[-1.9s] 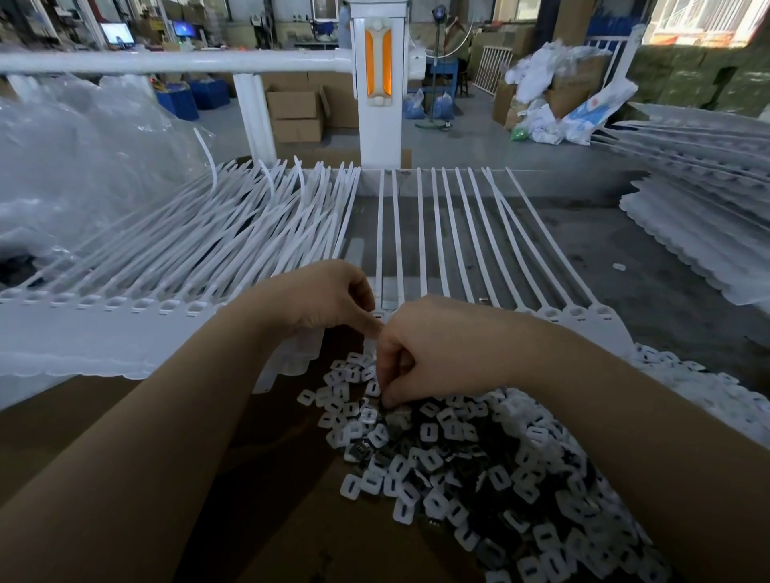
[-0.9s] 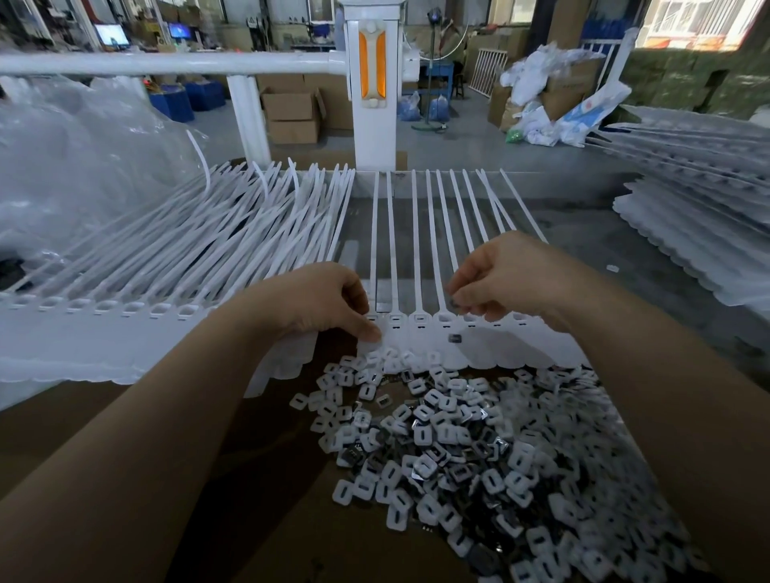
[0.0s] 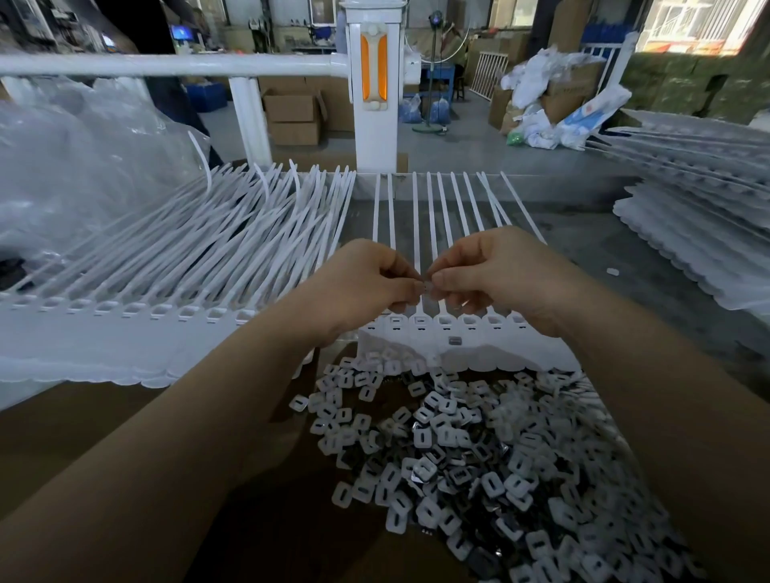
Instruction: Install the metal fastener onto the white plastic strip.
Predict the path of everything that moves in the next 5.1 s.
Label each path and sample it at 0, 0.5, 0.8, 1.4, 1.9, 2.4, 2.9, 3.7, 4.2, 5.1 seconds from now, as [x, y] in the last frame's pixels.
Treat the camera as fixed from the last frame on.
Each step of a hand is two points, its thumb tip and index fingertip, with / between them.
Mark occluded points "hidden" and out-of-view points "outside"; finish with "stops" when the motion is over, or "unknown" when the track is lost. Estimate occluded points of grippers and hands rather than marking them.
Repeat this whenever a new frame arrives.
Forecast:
small metal fastener: [427, 286] [432, 288] [447, 312] [443, 316] [446, 318] hidden hidden hidden hidden hidden
white plastic slotted cap: hidden hidden hidden hidden hidden [391, 376] [389, 368] [437, 316] stops
left hand: [422, 286]/[423, 289] [426, 292]/[427, 283] [426, 327]/[425, 309] [418, 325]/[445, 301] [422, 326]/[450, 309] [396, 306]/[418, 297] [400, 309]/[418, 303] [417, 330]/[425, 314] stops
right hand: [433, 283]/[430, 280] [439, 288]/[447, 303] [454, 305]/[466, 312] [441, 311]/[452, 316] [451, 304]/[461, 312] [386, 379]/[376, 368] [392, 369]/[386, 357] [436, 309]/[429, 312] stops

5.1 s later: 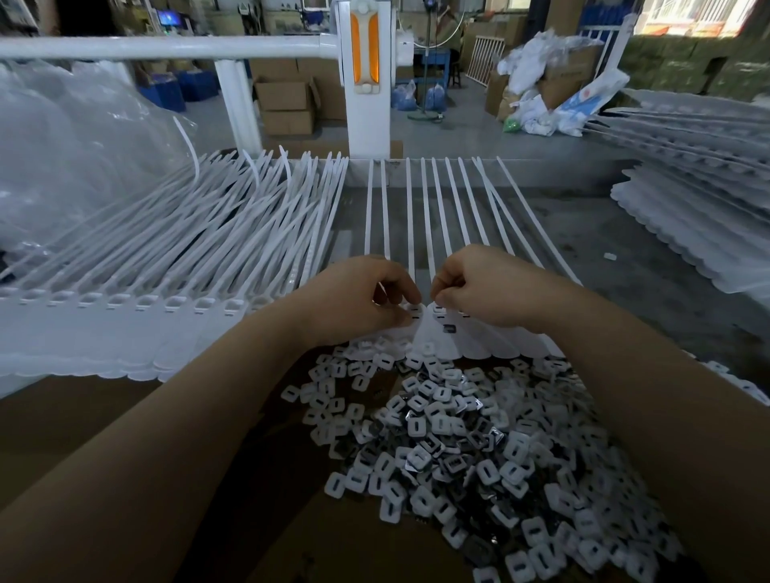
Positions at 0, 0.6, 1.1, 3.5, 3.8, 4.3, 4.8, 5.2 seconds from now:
left hand: [412, 316]/[421, 300] [410, 315]/[445, 297] [418, 310]/[448, 297] [490, 403]/[497, 395] [454, 402]/[466, 398] [428, 294]/[437, 277] [434, 281]/[424, 259] [426, 317]/[412, 301]
right hand: [434, 293]/[427, 305] [445, 291]/[440, 293] [451, 289]/[442, 290] [449, 288]/[441, 289] [451, 282]/[445, 288] [442, 274]/[436, 279] [438, 278]/[439, 287] [455, 285]/[459, 297]

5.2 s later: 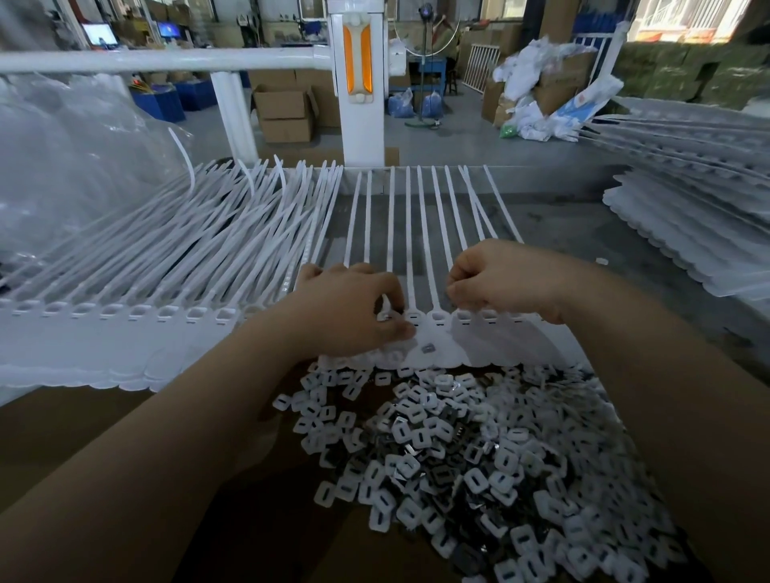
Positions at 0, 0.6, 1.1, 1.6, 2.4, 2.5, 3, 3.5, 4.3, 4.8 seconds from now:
white plastic seal strip sheet: [440, 315] [421, 319] stops
small metal fastener: [428, 347] [428, 347] [428, 347] [428, 347] [428, 347] [428, 347] [428, 347] [428, 347] [428, 347] [402, 351]
small metal fastener: [425, 298] [421, 315] [421, 318] [421, 319] [420, 319] [420, 319] hidden hidden hidden hidden
white plastic slotted cap: hidden hidden hidden hidden [411, 274] [409, 277] [413, 314] [414, 317] hidden hidden
left hand: [418, 323]/[405, 307] [407, 333]/[389, 309] [404, 335]/[389, 310] [380, 301]/[392, 298] [405, 268]/[403, 269] [403, 269]/[400, 275] [411, 330]/[409, 314] [411, 331]/[411, 312] [416, 323]/[443, 307] [388, 313]/[419, 315]
right hand: [446, 291]/[451, 303] [414, 307]/[421, 312] [420, 303]/[416, 308] [374, 362]/[360, 350] [413, 268]/[407, 265] [410, 270]/[405, 266] [419, 302]/[404, 308] [421, 311]/[406, 311] [429, 291]/[420, 298] [411, 347]/[405, 340]

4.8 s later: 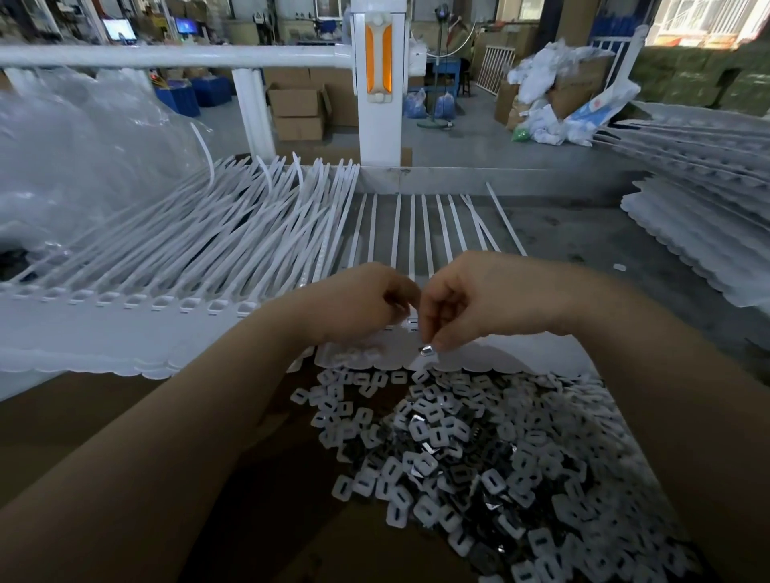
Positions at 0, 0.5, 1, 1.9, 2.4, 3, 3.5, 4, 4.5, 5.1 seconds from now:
small metal fastener: [426, 350] [428, 356] [429, 327] [430, 277] [462, 314] [462, 323] hidden hidden hidden hidden
white plastic slotted cap: hidden hidden hidden hidden hidden hidden [417, 372] [427, 341] [463, 320] [460, 322]
left hand: [403, 313]/[435, 315] [401, 301]/[421, 301] [407, 302]/[423, 305] [418, 273]/[425, 282] [444, 330]/[440, 315] [442, 336]/[438, 314] [418, 323]/[437, 311] [428, 322]/[432, 317] [448, 344]/[437, 316] [447, 345]/[438, 314]
right hand: [427, 347]/[422, 340] [419, 380]/[418, 356] [419, 347]/[422, 350] [432, 264]/[429, 268] [465, 305]/[476, 316] [462, 316]/[468, 326] [415, 368]/[406, 357] [419, 342]/[423, 338] [462, 314]/[479, 320] [458, 324]/[478, 326]

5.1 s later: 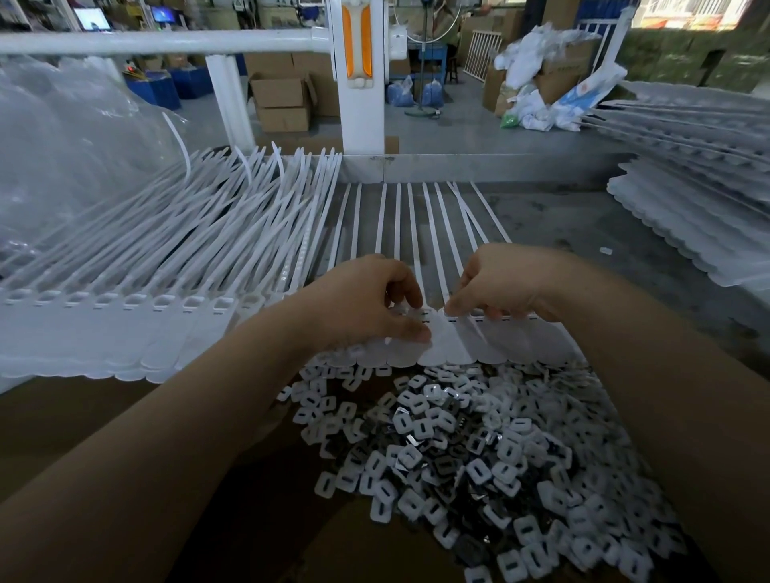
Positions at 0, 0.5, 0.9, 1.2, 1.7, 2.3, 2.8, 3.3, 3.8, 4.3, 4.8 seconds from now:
white plastic seal strip sheet: [430, 313] [430, 313] [430, 313] [430, 313] [430, 313] [430, 313] [435, 314] [442, 324] [436, 319] [439, 312] [453, 308]
small metal fastener: hidden hidden hidden hidden hidden [449, 334] [452, 330] [442, 313] [448, 301] [477, 277] [485, 263]
left hand: [433, 335]/[424, 303] [434, 323]/[460, 302] [427, 324]/[443, 315] [411, 337]/[418, 329] [415, 327]/[455, 303] [419, 322]/[428, 311] [424, 325]/[436, 317] [442, 314]/[439, 315] [440, 307]/[448, 296] [471, 278]/[473, 273] [476, 262]/[485, 260]
right hand: [445, 313]/[465, 315] [459, 280]/[463, 291] [428, 332]/[433, 332] [379, 422]/[368, 414] [364, 430]/[358, 430] [443, 333]/[442, 333] [450, 323]/[449, 326] [445, 290]/[452, 302] [466, 296]/[459, 309] [489, 284]/[476, 291] [479, 260]/[472, 284]

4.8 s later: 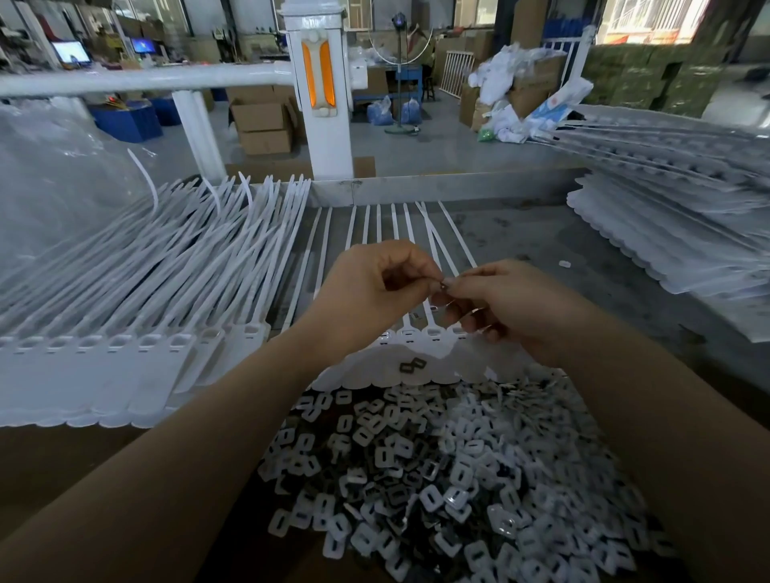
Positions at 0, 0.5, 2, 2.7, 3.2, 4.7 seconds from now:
small metal fastener: [442, 285] [436, 292] [437, 325] [435, 330] hidden [433, 330]
small metal fastener: [405, 368] [405, 368] [405, 368] [405, 368] [406, 369] [429, 298]
left hand: [432, 284]/[440, 283] [418, 287]/[422, 289] [423, 324]/[421, 313] [423, 332]/[421, 326] [413, 332]/[419, 327] [430, 294]/[429, 311]
right hand: [437, 282]/[432, 305] [432, 294]/[436, 299] [435, 306]/[440, 315] [432, 316]/[436, 319] [400, 385]/[397, 361] [429, 287]/[428, 297]

